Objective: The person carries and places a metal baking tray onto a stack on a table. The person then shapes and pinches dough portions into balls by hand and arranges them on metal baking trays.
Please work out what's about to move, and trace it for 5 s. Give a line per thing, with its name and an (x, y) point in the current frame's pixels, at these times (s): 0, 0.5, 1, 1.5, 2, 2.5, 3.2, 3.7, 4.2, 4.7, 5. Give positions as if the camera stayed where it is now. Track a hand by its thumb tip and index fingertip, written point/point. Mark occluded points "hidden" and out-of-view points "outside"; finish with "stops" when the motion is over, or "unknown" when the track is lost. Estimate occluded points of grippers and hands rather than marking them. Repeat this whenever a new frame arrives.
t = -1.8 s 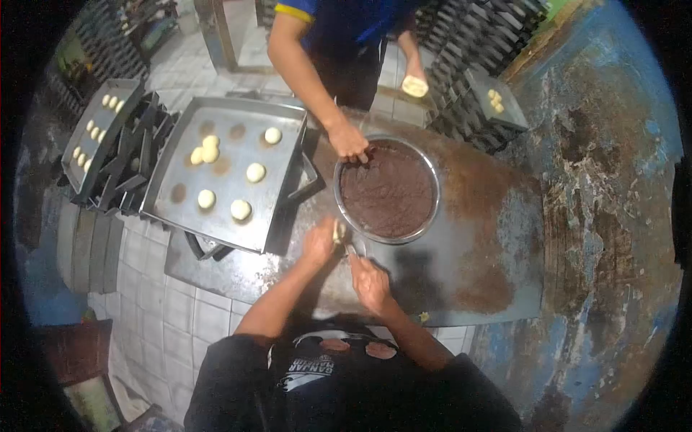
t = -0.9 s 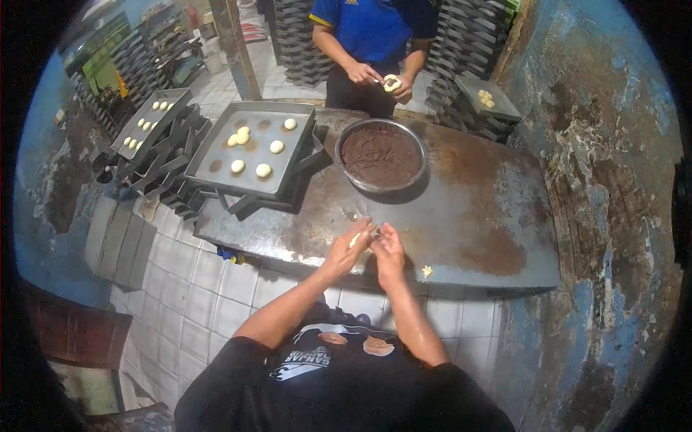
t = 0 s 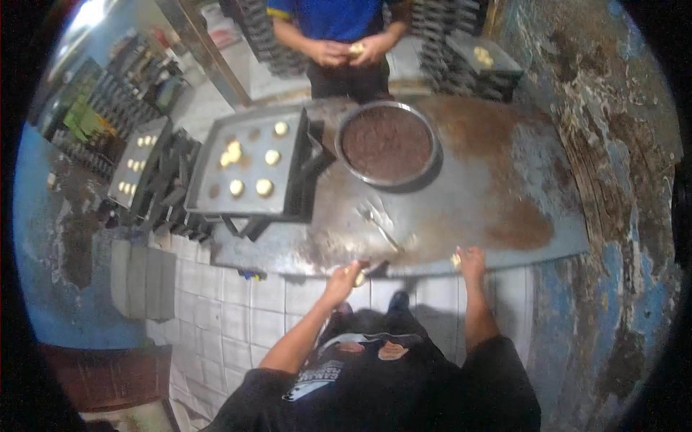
pale yellow dough portion: (360, 279) (359, 237) (282, 237) (208, 187) stops
pale yellow dough portion: (234, 156) (234, 156) (234, 156) (234, 156) (232, 155) (240, 220) (370, 289) (332, 250) (318, 165) (354, 175) (352, 202)
metal spoon: (381, 229) (381, 229) (381, 229) (381, 229) (381, 229) (381, 229) (381, 229) (374, 223) (372, 212) (369, 199) (383, 224)
left hand: (360, 262)/(365, 262) (368, 231)/(370, 224) (260, 224)/(274, 215) (187, 252)/(190, 247) (182, 271)/(184, 268) (221, 217)/(231, 213) (354, 270)/(363, 259) (342, 261)/(329, 230) (327, 165)/(321, 155) (351, 178)/(344, 167) (354, 210)/(349, 194)
right hand: (458, 251)/(464, 248) (368, 226)/(366, 204) (276, 227)/(271, 229) (202, 194)/(203, 181) (218, 150)/(226, 149) (224, 223)/(229, 214) (379, 291)/(380, 280) (374, 229)/(376, 226) (353, 152)/(358, 157) (364, 195)/(364, 185) (382, 227)/(385, 213)

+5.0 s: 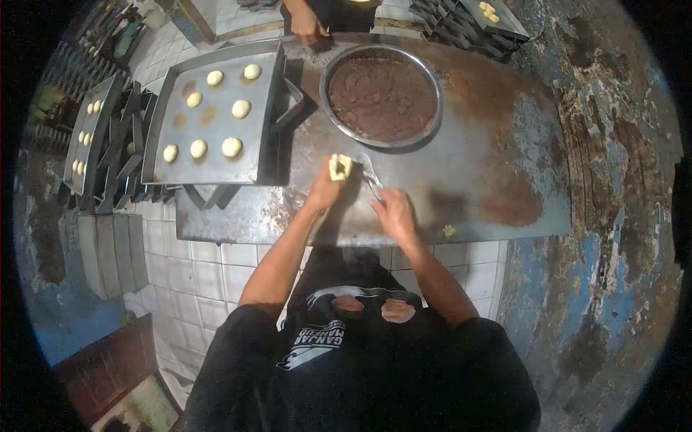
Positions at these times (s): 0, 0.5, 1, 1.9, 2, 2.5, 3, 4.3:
pale yellow dough portion: (341, 166) (397, 230) (338, 220) (235, 201) (204, 177) (204, 140) (206, 113) (206, 113)
pale yellow dough portion: (195, 99) (195, 99) (195, 99) (195, 99) (195, 99) (195, 99) (157, 185) (303, 136)
metal spoon: (372, 187) (395, 181) (395, 181) (395, 181) (395, 181) (395, 181) (395, 181) (353, 122)
left hand: (343, 177)/(337, 156) (420, 243)/(417, 235) (387, 281)/(380, 273) (213, 192)/(223, 179) (187, 192)/(179, 185) (154, 255)/(158, 252) (141, 201)/(149, 194) (317, 140)/(313, 126)
right hand: (378, 201)/(381, 185) (421, 241)/(432, 222) (394, 291)/(391, 285) (221, 188)/(216, 190) (193, 172)/(195, 172) (196, 118)/(202, 101) (155, 179)/(158, 174) (356, 129)/(357, 132)

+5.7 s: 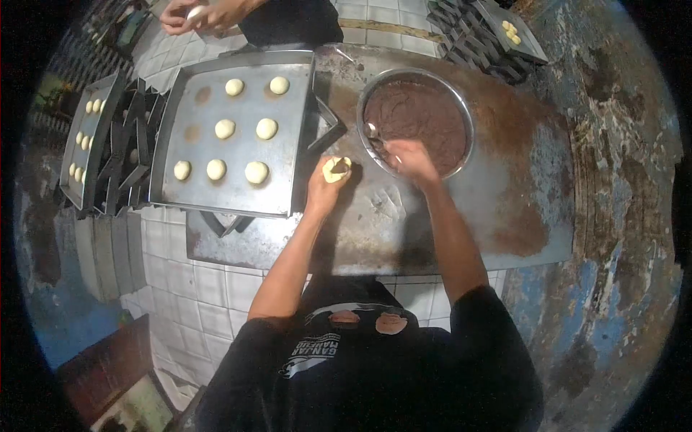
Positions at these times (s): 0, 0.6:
pale yellow dough portion: (336, 170) (357, 202)
metal spoon: (382, 144) (382, 212)
left hand: (349, 172)/(342, 161) (370, 219)/(362, 195)
right hand: (388, 150)/(386, 153) (391, 222)/(393, 210)

